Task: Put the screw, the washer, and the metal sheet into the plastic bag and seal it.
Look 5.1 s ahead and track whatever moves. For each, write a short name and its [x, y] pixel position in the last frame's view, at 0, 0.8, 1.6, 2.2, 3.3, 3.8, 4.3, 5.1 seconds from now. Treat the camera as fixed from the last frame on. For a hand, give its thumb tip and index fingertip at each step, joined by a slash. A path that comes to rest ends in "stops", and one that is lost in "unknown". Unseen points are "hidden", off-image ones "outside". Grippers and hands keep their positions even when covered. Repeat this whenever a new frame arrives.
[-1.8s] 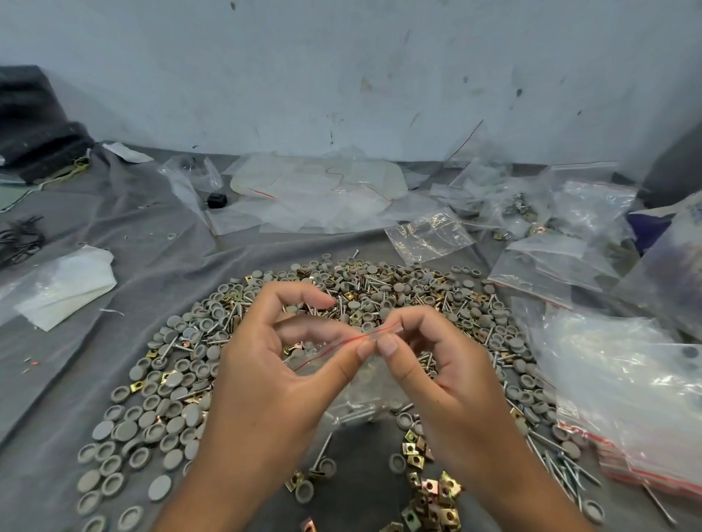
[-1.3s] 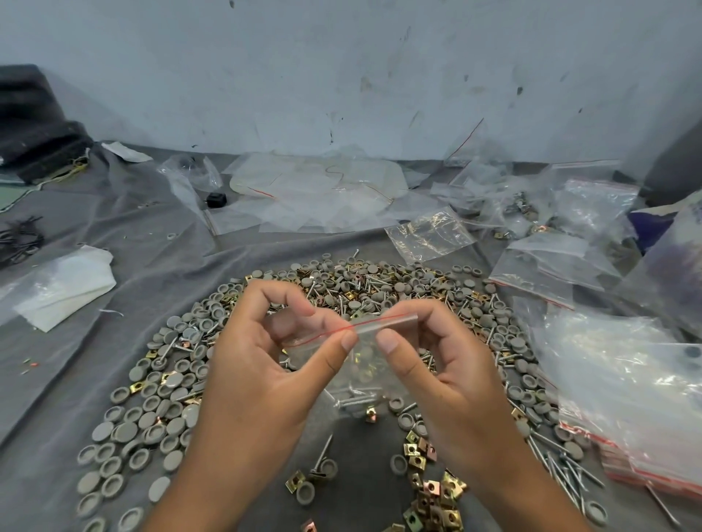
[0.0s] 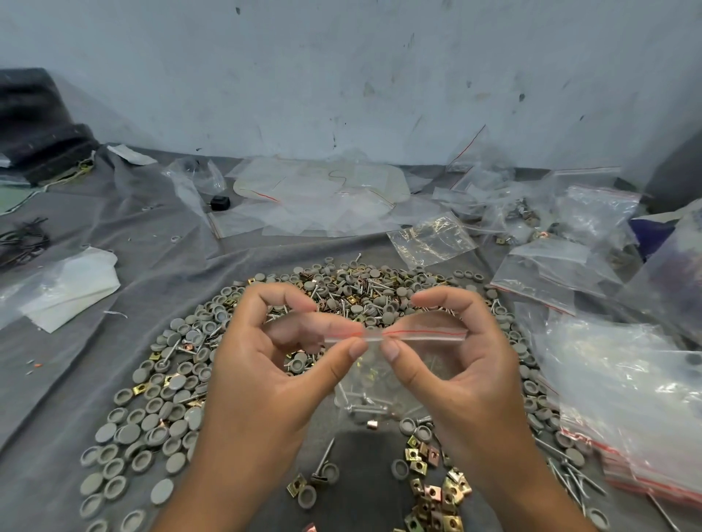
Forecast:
clear zip bag with red strip: [378, 375] [382, 374] [554, 167] hidden hidden hidden hidden hidden
clear zip bag with red strip: hidden hidden hidden hidden [394, 377] [357, 369] [346, 334] [347, 340]
gray round washer: [400, 469] [400, 469] [400, 469] [400, 469] [400, 469] [400, 469] [400, 469] [395, 423]
left hand: [366, 340]/[312, 305] [367, 355]/[297, 327] [339, 327]/[321, 286] [331, 322]/[314, 284] [398, 379]/[392, 365] [313, 356]/[338, 349] [333, 381]/[331, 334] [349, 388]/[354, 330]
right hand: [386, 344]/[413, 298] [418, 338]/[442, 296] [583, 115]/[590, 112] [666, 511]/[665, 483] [390, 367]/[396, 349] [394, 414]/[403, 384] [425, 458]/[432, 449] [387, 407]/[394, 402]

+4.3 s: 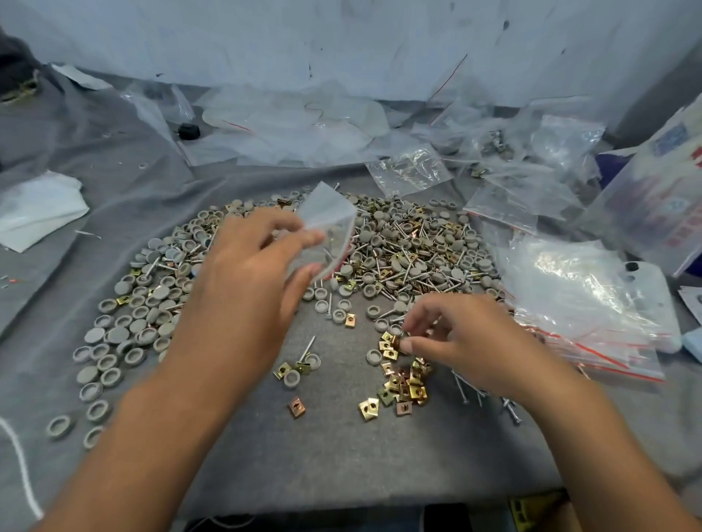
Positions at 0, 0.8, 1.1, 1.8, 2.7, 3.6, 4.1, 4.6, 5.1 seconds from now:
clear zip bag with red strip: [324, 230] [325, 234] [324, 241] [323, 255] [295, 236] [309, 260] [279, 230] [289, 234] [292, 236]
gray round washer: [373, 356] [370, 321] [369, 309] [345, 272] hidden hidden hidden hidden hidden
gray round washer: hidden [325, 306] [325, 306] [325, 306] [325, 306] [325, 306] [325, 306] [310, 298] [323, 291]
left hand: [312, 271]/[310, 233] [327, 278]/[332, 226] [305, 274]/[334, 234] [347, 291]/[346, 249] [300, 261]/[288, 209] [321, 288]/[308, 232] [292, 263]/[272, 206] [300, 261]/[281, 206] [300, 264]/[283, 207]
right hand: [396, 345]/[402, 337] [363, 308]/[369, 301] [365, 311]/[366, 304] [351, 268]/[355, 261] [324, 314]/[329, 298] [339, 244]/[342, 226] [332, 257]/[336, 249] [314, 298]/[315, 285] [330, 281]/[322, 283]

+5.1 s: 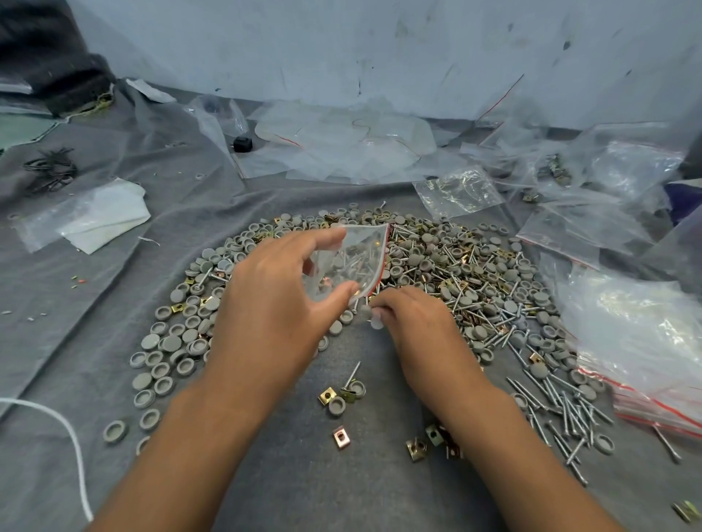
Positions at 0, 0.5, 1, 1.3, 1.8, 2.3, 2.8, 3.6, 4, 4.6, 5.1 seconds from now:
clear zip bag with red strip: [351, 261] [370, 280] [363, 267] [365, 269] [370, 273] [381, 282] [378, 288] [385, 285] stops
gray round washer: [376, 318] [410, 273] hidden hidden hidden hidden hidden hidden hidden hidden hidden
gold metal clip: [416, 449] [416, 449] [416, 449] [416, 449] [414, 448] [421, 323] [396, 275] hidden hidden hidden hidden
left hand: [357, 290]/[344, 232] [376, 308]/[365, 250] [370, 295]/[357, 235] [371, 293]/[361, 236] [375, 300]/[365, 239] [382, 308]/[379, 253] [396, 315]/[389, 258] [385, 312]/[379, 251] [387, 309]/[378, 248] [391, 312]/[382, 251] [391, 313]/[383, 253]
right hand: [379, 306]/[369, 306] [413, 266]/[408, 247] [402, 294]/[401, 284] [350, 389]/[336, 363] [399, 469]/[393, 436] [422, 319]/[414, 317] [402, 281]/[410, 266] [390, 348]/[394, 329] [428, 373]/[424, 373] [421, 371]/[415, 359] [425, 376]/[413, 353]

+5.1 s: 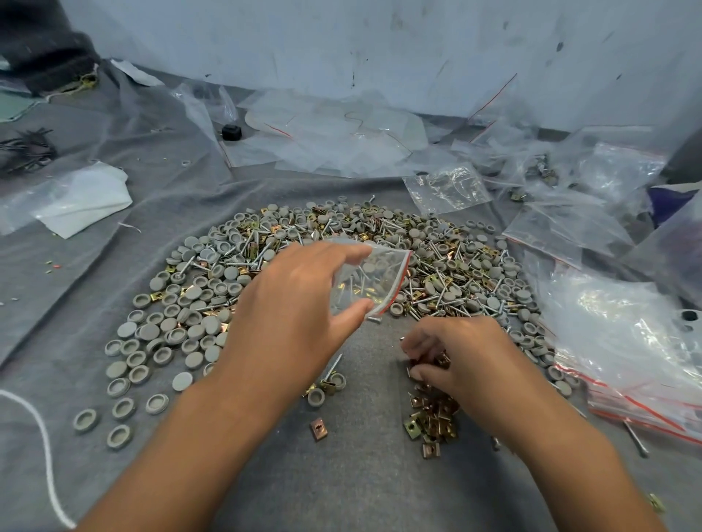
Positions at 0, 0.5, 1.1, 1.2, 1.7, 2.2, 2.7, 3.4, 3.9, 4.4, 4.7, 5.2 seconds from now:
greenish metal clip: [412, 429] [412, 429] [412, 429] [412, 429] [412, 429] [412, 429] [412, 429] [412, 429] [387, 445] [387, 443] [390, 355] hidden
left hand: [372, 305]/[366, 245] [375, 308]/[370, 250] [378, 312]/[371, 253] [377, 311]/[370, 252] [385, 316]/[379, 255] [381, 313]/[374, 251] [380, 314]/[372, 251] [379, 310]/[373, 251] [378, 309]/[373, 250] [371, 308]/[368, 250] [374, 310]/[369, 251] [375, 302]/[369, 241]
right hand: [406, 370]/[395, 346] [396, 371]/[391, 356] [393, 370]/[389, 354] [392, 368]/[388, 355] [397, 287]/[397, 259] [396, 326]/[408, 321] [410, 388]/[398, 393] [402, 421]/[407, 412] [373, 456]/[375, 429] [381, 452]/[381, 439] [391, 362]/[395, 359] [437, 261]/[438, 249]

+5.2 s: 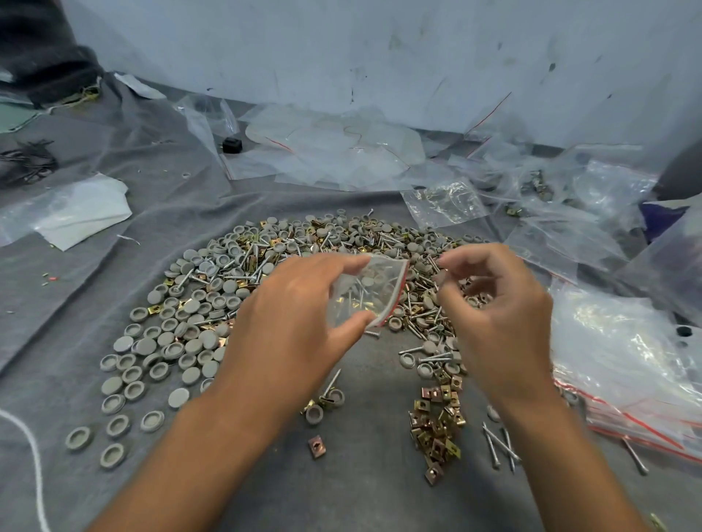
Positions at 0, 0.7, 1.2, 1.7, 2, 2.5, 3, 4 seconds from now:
clear zip bag with red strip: [367, 291] [355, 286] [358, 290] [368, 290] [348, 267] [347, 269] [344, 267] [340, 267]
left hand: [375, 319]/[369, 257] [363, 315]/[355, 257] [367, 319]/[359, 261] [380, 323]/[372, 264] [354, 294]/[349, 236] [345, 294]/[348, 241] [344, 293]/[346, 237] [350, 299]/[338, 231]
right hand: [436, 277]/[438, 266] [417, 315]/[418, 314] [411, 319]/[415, 328] [407, 292]/[399, 282] [430, 284]/[427, 277] [409, 345]/[410, 346] [375, 322]/[375, 316] [348, 356]/[337, 351]

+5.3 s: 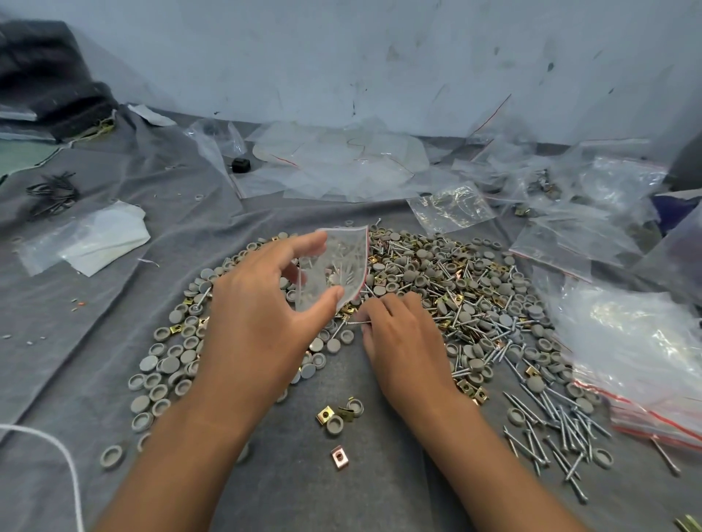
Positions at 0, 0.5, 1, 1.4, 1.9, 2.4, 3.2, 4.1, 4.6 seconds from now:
clear zip bag with red strip: [332, 267] [340, 273] [356, 284] [381, 301] [369, 285] [373, 313] [373, 311] [390, 299] [398, 318]
left hand: [345, 294]/[330, 237] [350, 305]/[340, 244] [373, 311]/[363, 250] [373, 289]/[369, 233] [350, 256]/[325, 227] [363, 263]/[343, 224] [386, 275]/[349, 227] [356, 258]/[313, 232] [391, 283]/[329, 250]
right hand: [367, 322]/[363, 318] [415, 257]/[420, 253] [386, 278]/[385, 252] [429, 239]/[424, 237] [436, 245]/[424, 252] [427, 249]/[413, 259] [394, 273]/[423, 224] [435, 260]/[469, 217] [408, 286]/[446, 221]

